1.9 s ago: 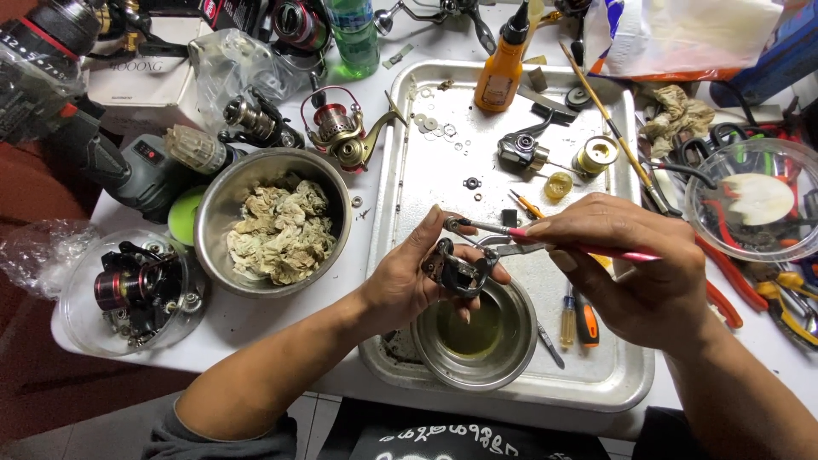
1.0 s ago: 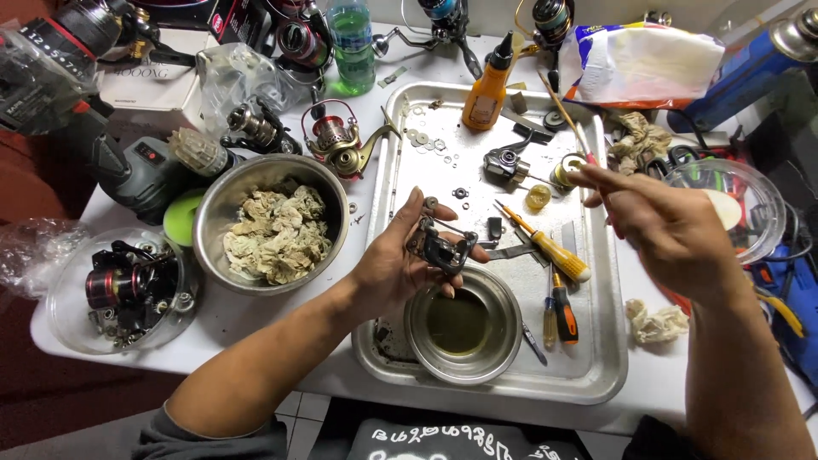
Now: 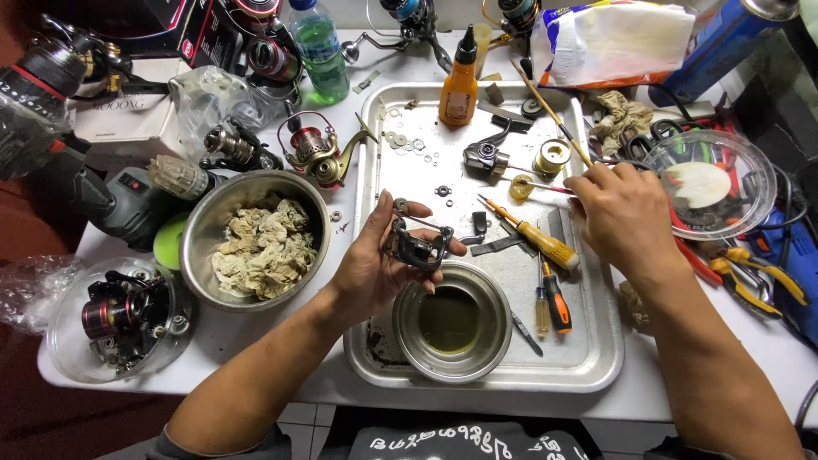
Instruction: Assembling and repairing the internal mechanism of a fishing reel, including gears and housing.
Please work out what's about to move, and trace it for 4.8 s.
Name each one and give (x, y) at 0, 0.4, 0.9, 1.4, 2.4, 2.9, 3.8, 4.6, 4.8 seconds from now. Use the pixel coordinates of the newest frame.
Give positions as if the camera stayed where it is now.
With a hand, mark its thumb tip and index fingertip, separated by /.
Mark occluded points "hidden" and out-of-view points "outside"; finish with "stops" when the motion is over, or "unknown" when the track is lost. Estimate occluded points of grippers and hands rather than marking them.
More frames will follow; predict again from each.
black reel rotor with wire bail: (418, 245) (416, 244) (415, 242) (423, 237) (425, 237) (426, 238) (400, 219) (367, 194) (359, 192)
left hand: (385, 195)/(425, 216) (383, 194)/(423, 212) (376, 192)/(421, 208) (391, 206)/(412, 200) (427, 259)/(417, 203) (439, 274)/(411, 207) (360, 196)/(383, 180) (323, 174)/(349, 159) (311, 171)/(342, 156)
right hand: (571, 204)/(572, 186) (551, 192)/(570, 195) (506, 232)/(503, 225) (523, 216)/(515, 202) (459, 262)/(451, 246) (463, 268)/(455, 254) (498, 195)/(500, 189) (498, 235)/(496, 224) (491, 238)/(487, 236)

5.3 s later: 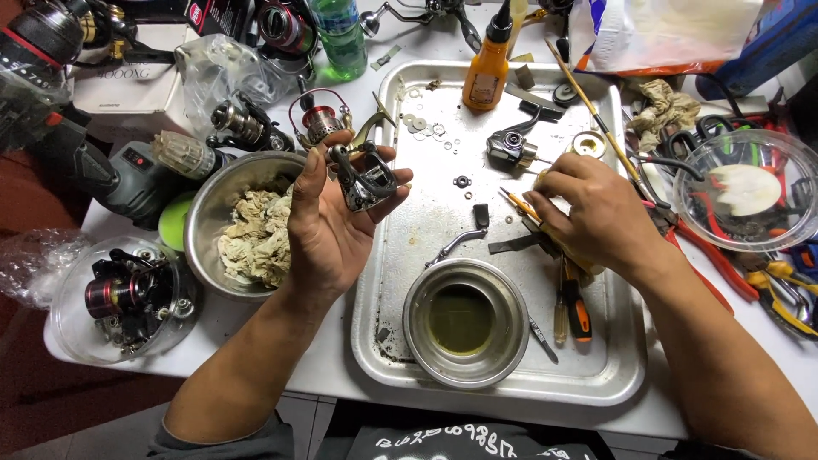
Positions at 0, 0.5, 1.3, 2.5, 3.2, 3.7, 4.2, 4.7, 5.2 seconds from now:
black reel rotor with wire bail: (364, 179) (402, 199) (408, 202) (391, 193) (374, 182) (351, 169) (321, 163) (408, 203) (434, 237)
left hand: (313, 157)/(346, 136) (396, 194)/(386, 157) (424, 221)/(399, 174) (357, 177)/(374, 148) (338, 163)/(358, 139) (303, 151)/(333, 126) (251, 147)/(302, 116) (381, 220)/(376, 164) (442, 271)/(415, 203)
right hand: (529, 197)/(538, 195) (456, 203)/(452, 179) (442, 220)/(446, 201) (505, 149)/(504, 141) (463, 127)/(471, 138) (468, 136)/(454, 132) (519, 159)/(533, 146) (482, 237)/(484, 223) (476, 268)/(463, 253)

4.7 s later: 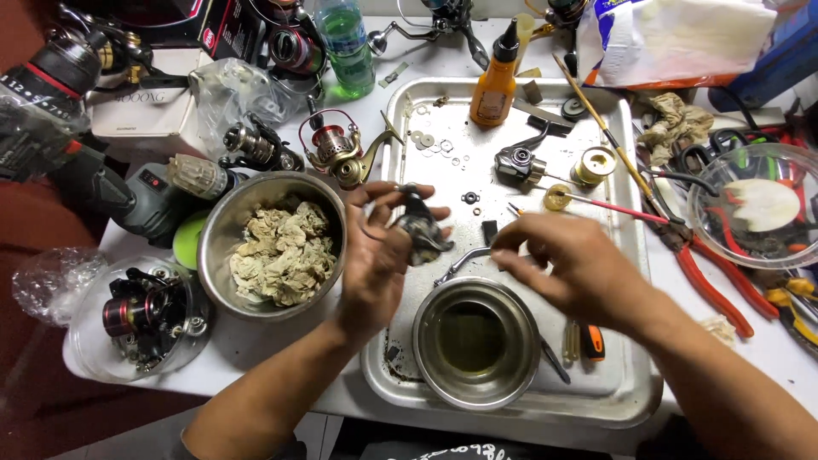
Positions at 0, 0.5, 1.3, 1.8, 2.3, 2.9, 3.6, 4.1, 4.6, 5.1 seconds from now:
black reel rotor with wire bail: (418, 227) (444, 262) (454, 270) (322, 190) (318, 184) (326, 187) (430, 251) (425, 255) (418, 244) (413, 237)
left hand: (391, 247)/(386, 188) (453, 298)/(425, 228) (436, 260)/(441, 216) (256, 185)/(303, 144) (255, 177)/(297, 140) (270, 179)/(308, 144) (406, 250)/(420, 197) (418, 262)/(418, 200) (434, 279)/(405, 206) (432, 262)/(402, 202)
right hand: (493, 259)/(494, 245) (486, 293)/(474, 278) (475, 286)/(472, 250) (500, 204)/(492, 182) (398, 196)/(406, 195) (402, 205)/(388, 193) (466, 260)/(460, 248) (453, 265)/(454, 253) (467, 269)/(463, 268) (467, 258)/(458, 247)

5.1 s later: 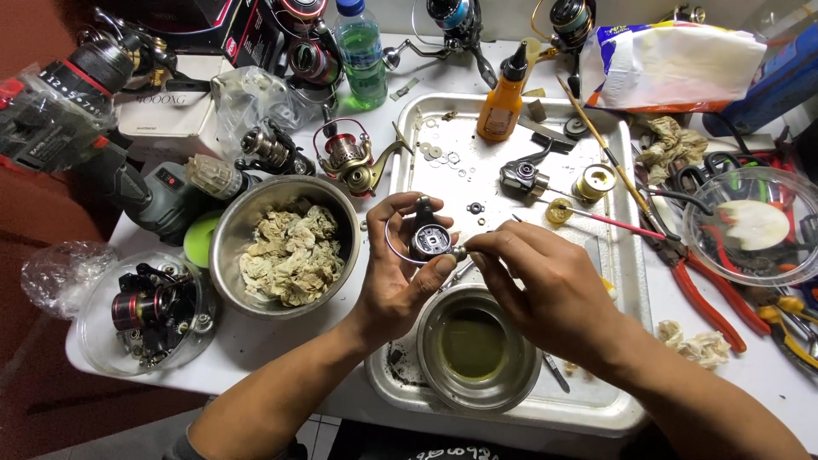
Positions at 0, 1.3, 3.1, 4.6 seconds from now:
black reel rotor with wire bail: (428, 238) (435, 239) (420, 235) (449, 254)
yellow-handled screwdriver: (561, 261) (561, 261) (561, 261) (563, 281)
left hand: (445, 262)/(418, 204) (433, 250)/(419, 198) (413, 237)/(404, 192) (450, 261)/(444, 208)
right hand: (479, 259)/(470, 249) (557, 238)/(564, 240) (811, 442)/(792, 404) (593, 306)/(604, 283)

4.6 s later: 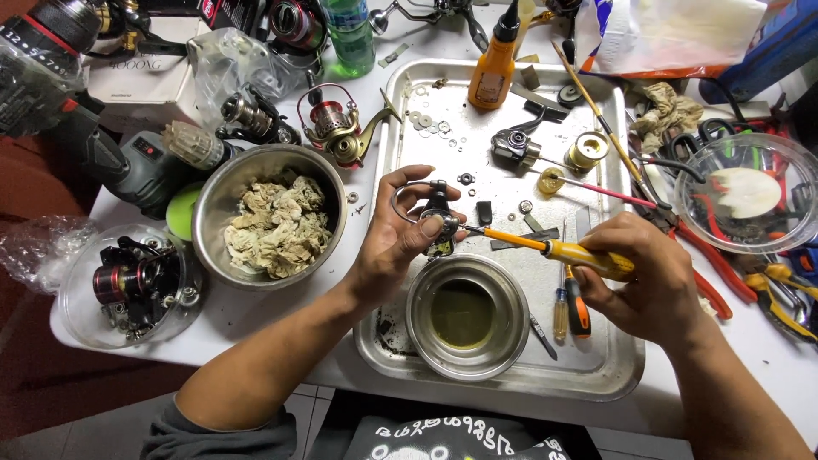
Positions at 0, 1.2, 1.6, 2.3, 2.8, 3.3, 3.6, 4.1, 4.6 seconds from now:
yellow-handled screwdriver: (550, 247) (546, 227) (546, 223) (549, 228) (550, 229) stops
left hand: (435, 226)/(430, 174) (435, 221)/(419, 167) (436, 226)/(419, 168) (441, 227)/(412, 155) (438, 219)/(424, 174) (441, 225)/(428, 179) stops
right hand: (579, 271)/(590, 248) (602, 245)/(593, 227) (612, 232)/(601, 224) (640, 218)/(597, 257) (633, 232)/(594, 239) (649, 235)/(606, 250) (644, 225)/(596, 258) (647, 223)/(595, 259) (650, 236)/(593, 262)

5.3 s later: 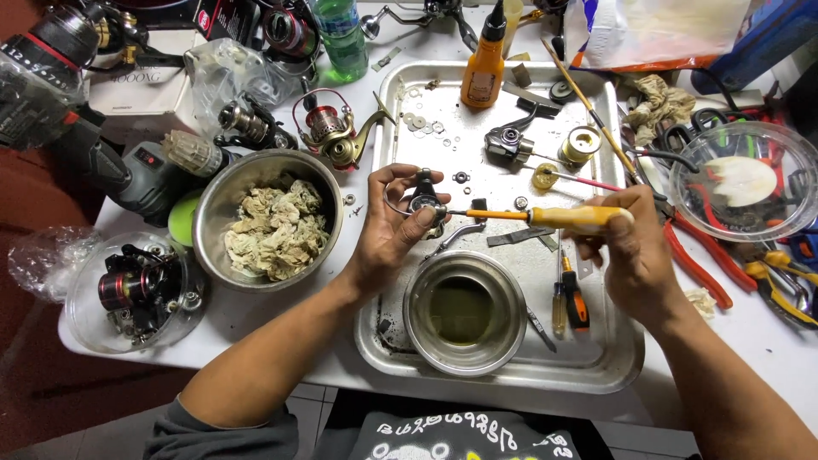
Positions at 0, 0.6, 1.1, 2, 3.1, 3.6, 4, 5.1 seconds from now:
right hand: (616, 224)/(598, 226) (631, 212)/(585, 258) (614, 211)/(592, 215) (606, 216)/(594, 213) (618, 206)/(583, 257) (605, 219)/(576, 243) (618, 212)/(578, 247) (615, 214)/(595, 245)

